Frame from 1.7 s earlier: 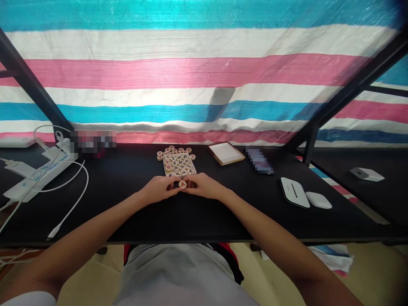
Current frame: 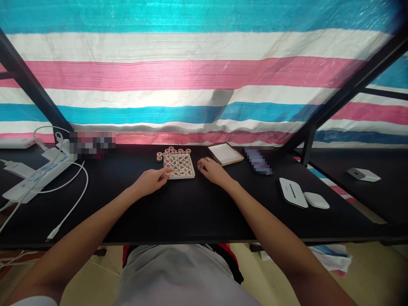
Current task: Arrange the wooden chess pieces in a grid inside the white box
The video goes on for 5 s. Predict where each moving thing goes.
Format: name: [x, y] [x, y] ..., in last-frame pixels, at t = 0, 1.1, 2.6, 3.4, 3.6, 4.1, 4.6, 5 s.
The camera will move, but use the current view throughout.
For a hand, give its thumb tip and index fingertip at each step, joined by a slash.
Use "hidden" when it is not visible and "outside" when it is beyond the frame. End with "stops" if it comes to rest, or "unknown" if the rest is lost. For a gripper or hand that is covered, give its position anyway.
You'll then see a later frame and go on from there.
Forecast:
left hand: [167, 176]/[172, 171] [179, 186]/[176, 189] [180, 186]/[175, 186] [180, 188]/[181, 181] [181, 187]/[178, 189] stops
right hand: [200, 168]/[198, 167] [183, 187]/[184, 189] [185, 181]/[182, 185] [183, 190]/[181, 185] [183, 192]/[181, 186] [183, 186]/[184, 188] stops

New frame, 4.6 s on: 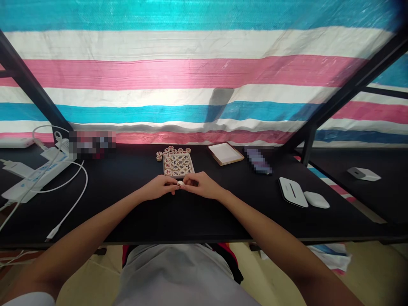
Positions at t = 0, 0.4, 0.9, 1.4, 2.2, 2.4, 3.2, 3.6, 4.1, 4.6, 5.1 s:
round wooden chess piece with red character: [180, 183] [181, 182] [181, 183] [181, 183] [170, 170] [173, 171] stops
left hand: [180, 187]/[179, 192] [179, 186]/[179, 190] [180, 189]/[177, 189] [180, 186]/[179, 185] [172, 175]/[171, 169] [173, 175]/[173, 169] [173, 179]/[177, 170] [171, 178]/[174, 173] [171, 177]/[172, 173] [160, 168]/[162, 158] [162, 169]/[163, 159]

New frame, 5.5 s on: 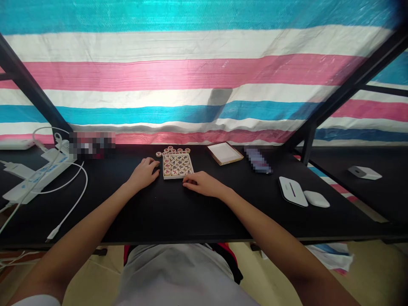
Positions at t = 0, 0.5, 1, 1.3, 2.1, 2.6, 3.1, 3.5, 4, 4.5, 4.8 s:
round wooden chess piece with red character: [157, 161] [157, 166] [178, 188] [178, 186] [180, 185] stops
left hand: [158, 170]/[160, 163] [159, 168]/[160, 164] [178, 193]/[181, 189] [178, 191]/[179, 186] [178, 188]/[178, 189] [177, 189]/[176, 188] [178, 192]/[179, 190] [180, 184]/[176, 191] [178, 187]/[178, 186] [178, 188]/[179, 184] [180, 185]/[178, 191]

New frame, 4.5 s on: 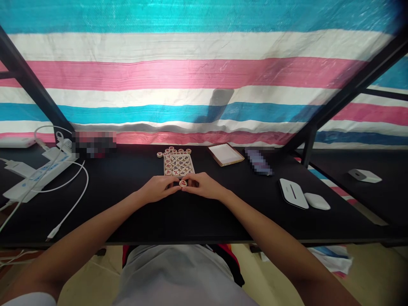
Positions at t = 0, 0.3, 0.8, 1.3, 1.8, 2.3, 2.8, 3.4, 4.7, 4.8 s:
round wooden chess piece with red character: [183, 184] [183, 184] [182, 183] [188, 171] [186, 170] [183, 172] stops
round wooden chess piece with red character: [160, 154] [160, 154] [160, 154] [160, 154] [160, 154] [160, 154] [160, 154] [160, 155] [162, 164] [176, 178]
left hand: [179, 188]/[179, 185] [181, 185]/[178, 191] [182, 184]/[177, 192] [170, 176]/[163, 184] [160, 166]/[155, 174] [160, 167]/[161, 163] [163, 170]/[163, 160] [160, 164]/[160, 153] [166, 168]/[167, 165] [177, 183]/[177, 180]
right hand: [183, 190]/[181, 184] [182, 191]/[181, 184] [183, 190]/[181, 183] [188, 174]/[186, 168] [187, 175]/[184, 171] [187, 178]/[182, 172] [192, 173]/[187, 168] [193, 172]/[186, 170] [185, 187]/[180, 187] [184, 186]/[181, 188]

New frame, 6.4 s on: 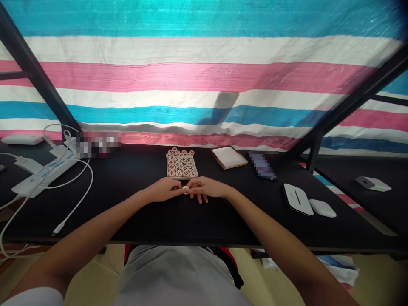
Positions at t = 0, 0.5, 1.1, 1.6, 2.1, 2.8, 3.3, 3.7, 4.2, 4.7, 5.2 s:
left hand: [186, 191]/[177, 196] [186, 189]/[179, 195] [186, 187]/[179, 193] [186, 192]/[178, 193] [186, 191]/[177, 193] [186, 187]/[180, 192] [184, 191]/[183, 189] [184, 181]/[180, 189] [184, 187]/[182, 187] [184, 189]/[184, 184] [186, 184]/[180, 192]
right hand: [187, 193]/[186, 193] [186, 190]/[186, 193] [185, 189]/[188, 192] [186, 189]/[188, 193] [186, 189]/[188, 192] [186, 185]/[188, 193] [186, 189]/[189, 194] [186, 191]/[186, 186] [188, 181]/[188, 191] [187, 190]/[187, 190] [186, 190]/[183, 184]

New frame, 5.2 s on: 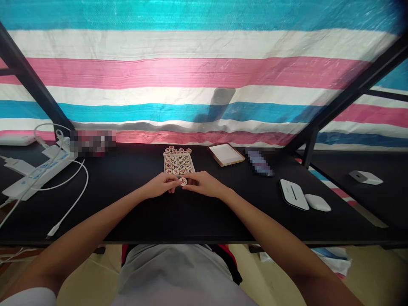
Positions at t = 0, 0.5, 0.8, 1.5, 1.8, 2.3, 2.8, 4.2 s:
round wooden chess piece with red character: [183, 181] [183, 181] [192, 169] stops
left hand: [183, 182]/[177, 191] [182, 181]/[178, 190] [180, 185]/[178, 190] [179, 185]/[178, 190] [179, 186]/[178, 190] [174, 177]/[173, 183] [162, 164]/[162, 166] [162, 164]/[164, 156]
right hand: [183, 189]/[180, 182] [185, 186]/[182, 180] [191, 172]/[191, 167] [191, 174]/[189, 169] [190, 176]/[187, 169] stops

